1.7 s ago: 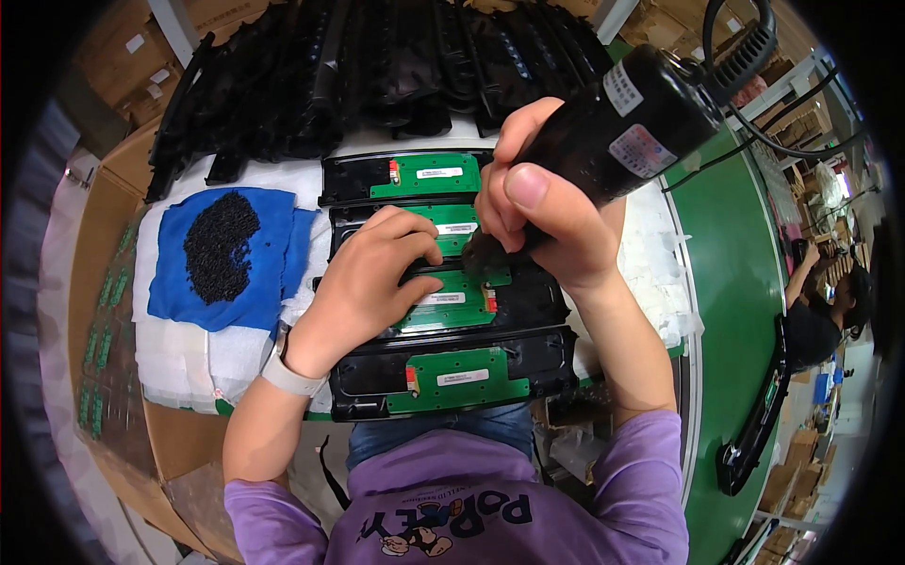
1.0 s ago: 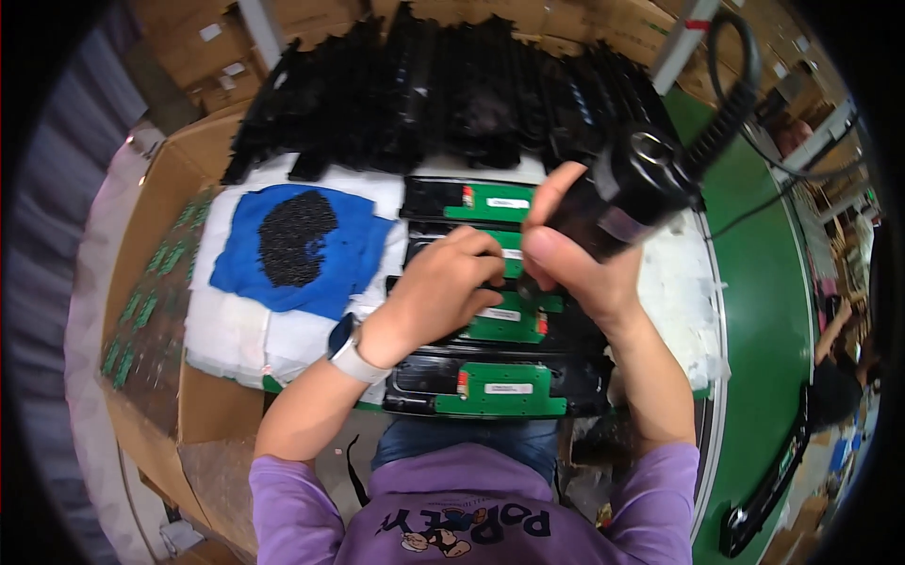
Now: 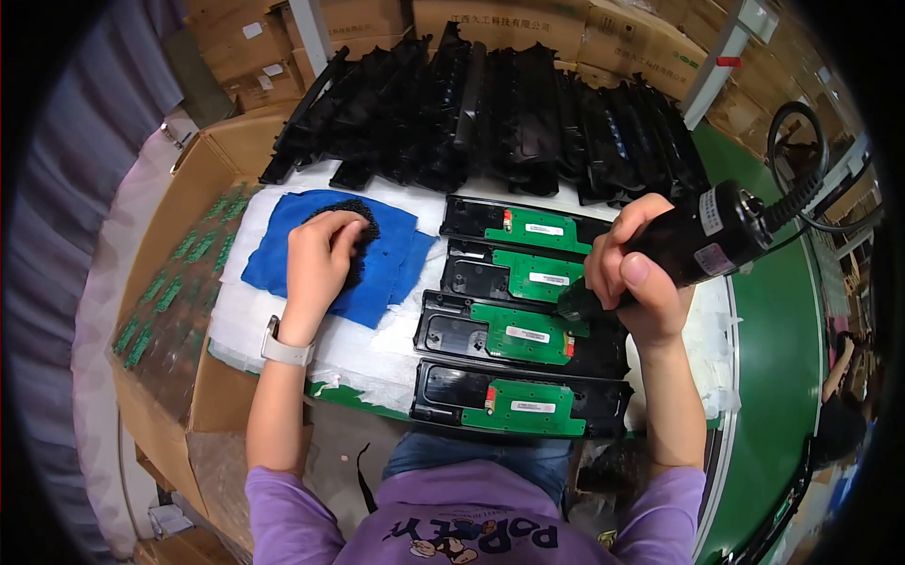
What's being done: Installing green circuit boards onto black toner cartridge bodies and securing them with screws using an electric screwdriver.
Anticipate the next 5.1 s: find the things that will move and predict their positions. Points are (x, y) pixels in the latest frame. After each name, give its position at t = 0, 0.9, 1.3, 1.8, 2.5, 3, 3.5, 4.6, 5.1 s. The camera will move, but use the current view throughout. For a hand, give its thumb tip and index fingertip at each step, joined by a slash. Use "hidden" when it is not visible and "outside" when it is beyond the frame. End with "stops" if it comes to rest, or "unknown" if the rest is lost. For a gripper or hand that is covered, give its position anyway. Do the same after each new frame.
black electric screwdriver: (670, 249) (710, 265) (702, 264) (645, 216) (577, 201) (711, 242) (698, 246) (663, 257) (662, 245)
left hand: (356, 223)/(357, 225) (523, 313)/(533, 305) (522, 316)/(531, 305) (484, 284)/(494, 274) (492, 296)/(497, 289) (490, 299)/(495, 291) (489, 313)/(494, 308) (498, 314)/(507, 305) (490, 286)/(501, 283)
right hand: (627, 260)/(626, 232) (758, 266)/(716, 214) (743, 246)/(709, 205) (596, 221)/(584, 198) (510, 235)/(523, 229) (681, 224)/(660, 209) (673, 227)/(649, 209) (707, 208)/(682, 204) (648, 224)/(618, 211)

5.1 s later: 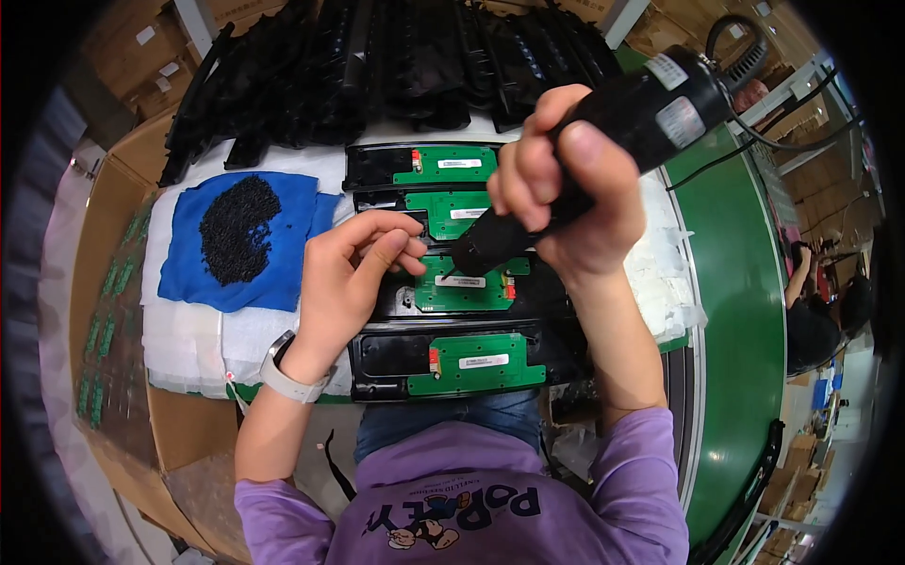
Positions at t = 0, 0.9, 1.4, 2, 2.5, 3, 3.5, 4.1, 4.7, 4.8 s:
black electric screwdriver: (601, 153) (508, 127) (626, 179) (607, 179) (620, 176) (623, 153) (579, 153) (636, 164) (666, 166) (667, 164)
left hand: (404, 237)/(417, 231) (405, 235)/(419, 231) (421, 252)/(430, 242) (424, 266)/(434, 257) (427, 255)/(440, 254) (419, 255)/(419, 256) (418, 248)/(422, 244) (420, 277)/(426, 258) (422, 260)/(418, 268) (418, 258)/(414, 268)
right hand: (580, 128)/(539, 119) (409, 197)/(425, 191) (680, 140)/(635, 111) (671, 127)/(635, 112) (669, 122)/(630, 112) (544, 177)/(536, 152) (487, 204)/(502, 191) (608, 143)/(586, 152) (649, 155)/(616, 165) (655, 153)/(619, 163)

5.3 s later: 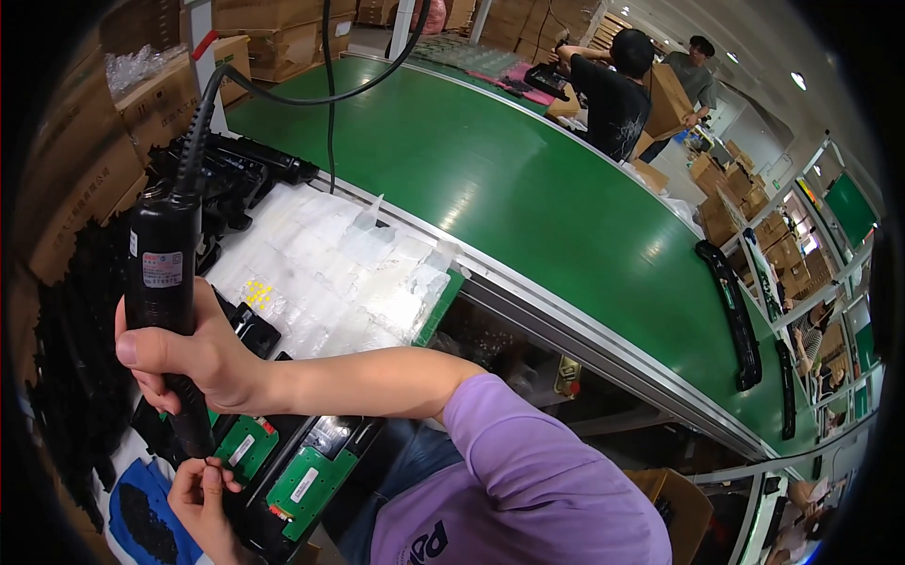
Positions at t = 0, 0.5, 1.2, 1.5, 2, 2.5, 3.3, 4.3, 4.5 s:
black electric screwdriver: (164, 308) (161, 318) (157, 313) (161, 312) (164, 304) (166, 319) (185, 352) stops
left hand: (209, 462)/(215, 462) (211, 467)/(210, 467) (202, 465)/(209, 456) (189, 465)/(205, 457) (191, 463)/(208, 457) (194, 462)/(207, 457) (226, 472)/(220, 466) (229, 478)/(224, 467) (224, 482)/(207, 461)
right hand: (122, 346)/(141, 356) (122, 359)/(137, 366) (149, 359)/(144, 341) (153, 370)/(154, 346) (153, 368)/(159, 344) (160, 391)/(169, 366) (173, 279)/(139, 298) (180, 285)/(144, 307) (163, 305)/(143, 324)

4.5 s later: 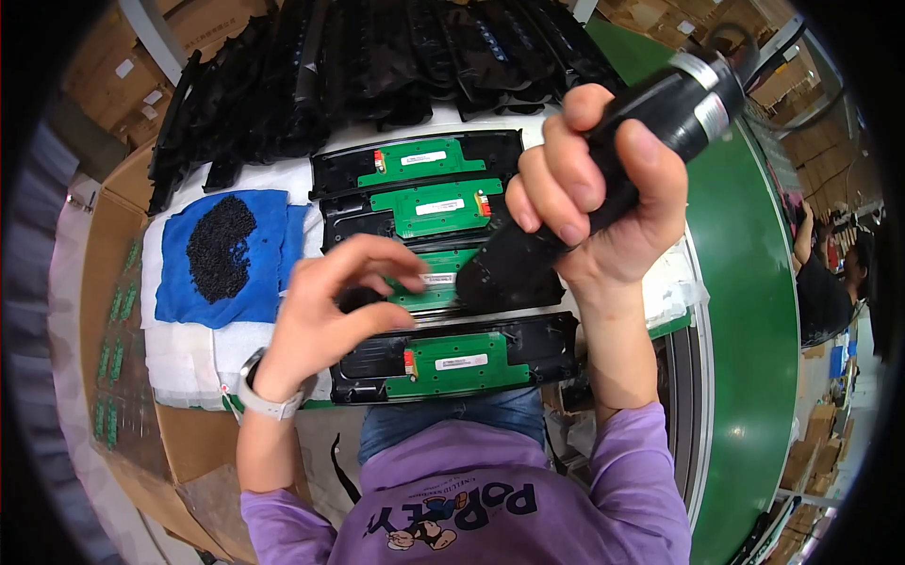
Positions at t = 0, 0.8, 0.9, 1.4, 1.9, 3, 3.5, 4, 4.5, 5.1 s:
black electric screwdriver: (605, 177) (622, 168) (592, 169) (579, 177) (597, 158) (653, 210) (627, 205) (581, 174) (524, 195) (591, 178)
left hand: (399, 293)/(404, 260) (205, 246)/(203, 245) (209, 241)/(207, 240) (383, 236)/(388, 230) (396, 236)/(397, 256) (429, 269)/(441, 265) (430, 279)/(439, 279) (406, 258)/(411, 251) (392, 237)/(406, 238) (400, 253)/(407, 241)
right hand: (639, 129)/(589, 108) (501, 230)/(506, 188) (481, 248)/(492, 200) (469, 271)/(473, 202) (518, 230)/(522, 167) (738, 198)/(694, 136) (724, 173)/(681, 115) (507, 211)/(484, 159) (399, 279)/(421, 218) (645, 143)/(593, 110)

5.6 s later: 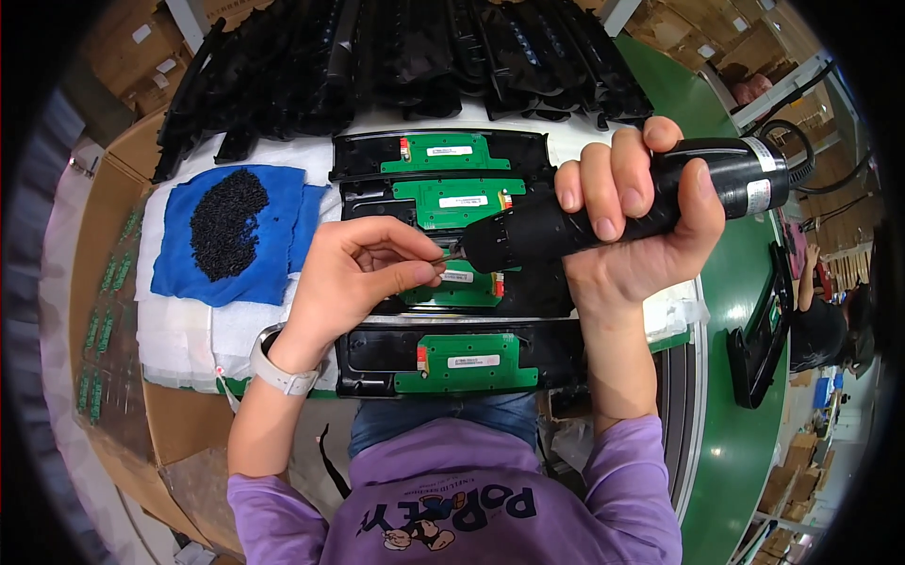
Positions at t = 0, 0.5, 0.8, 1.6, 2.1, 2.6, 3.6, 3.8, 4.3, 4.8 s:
black electric screwdriver: (629, 203) (572, 169) (552, 152) (301, 179) (590, 147) (697, 172) (679, 176) (675, 199) (555, 135) (440, 108)
left hand: (429, 269)/(435, 253) (394, 291)/(398, 259) (229, 227)/(209, 216) (217, 208)/(219, 186) (335, 161)/(350, 162) (380, 200)/(383, 204) (398, 233)/(395, 230) (428, 241)/(427, 237) (380, 203)/(377, 205) (380, 198)/(384, 195)
right hand: (704, 167)/(668, 128) (622, 101)/(553, 81) (440, 202)/(432, 161) (287, 284)/(304, 241) (547, 172)/(533, 163) (696, 144)/(650, 152) (671, 132)/(635, 136) (704, 156)/(668, 133) (556, 89)/(503, 78) (350, 136)/(357, 138)

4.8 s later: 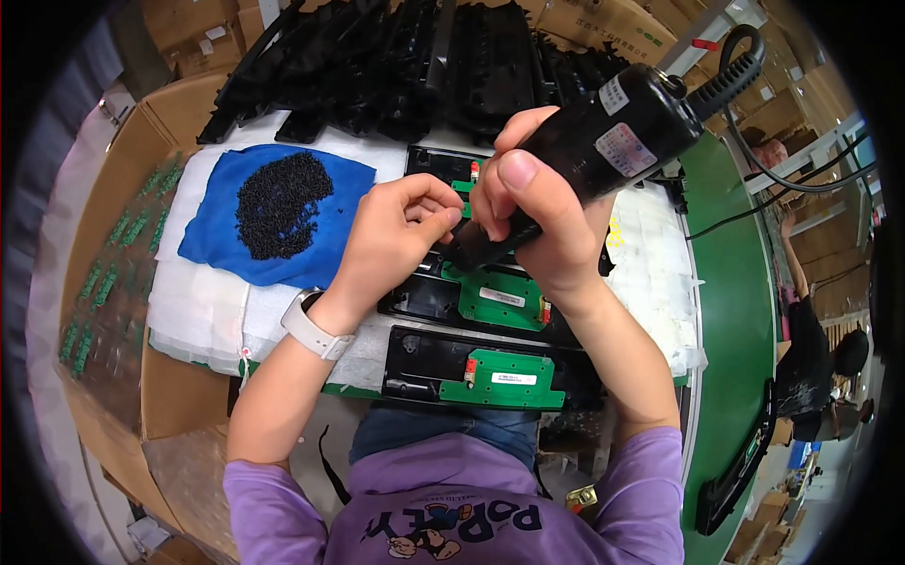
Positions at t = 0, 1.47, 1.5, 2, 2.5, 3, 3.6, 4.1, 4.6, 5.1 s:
black electric screwdriver: (583, 158) (718, 186) (727, 194) (700, 208) (699, 212) (694, 216) (693, 217) (692, 221) (735, 274) (694, 296)
left hand: (456, 213)/(459, 210) (434, 209)/(437, 204) (436, 212)/(439, 207) (447, 237)/(442, 222) (449, 240)/(441, 225) (459, 255)/(446, 239) (467, 263)/(451, 246) (477, 269)/(457, 250) (495, 345)/(498, 301) (481, 418)/(491, 370)
right hand: (506, 156)/(500, 158) (714, 160)/(682, 168) (727, 167)/(692, 174) (711, 183)/(673, 183) (714, 183)/(681, 183) (710, 187)/(677, 177) (711, 188)/(675, 180) (710, 189)/(675, 184) (751, 265)/(694, 219) (652, 346)/(624, 272)

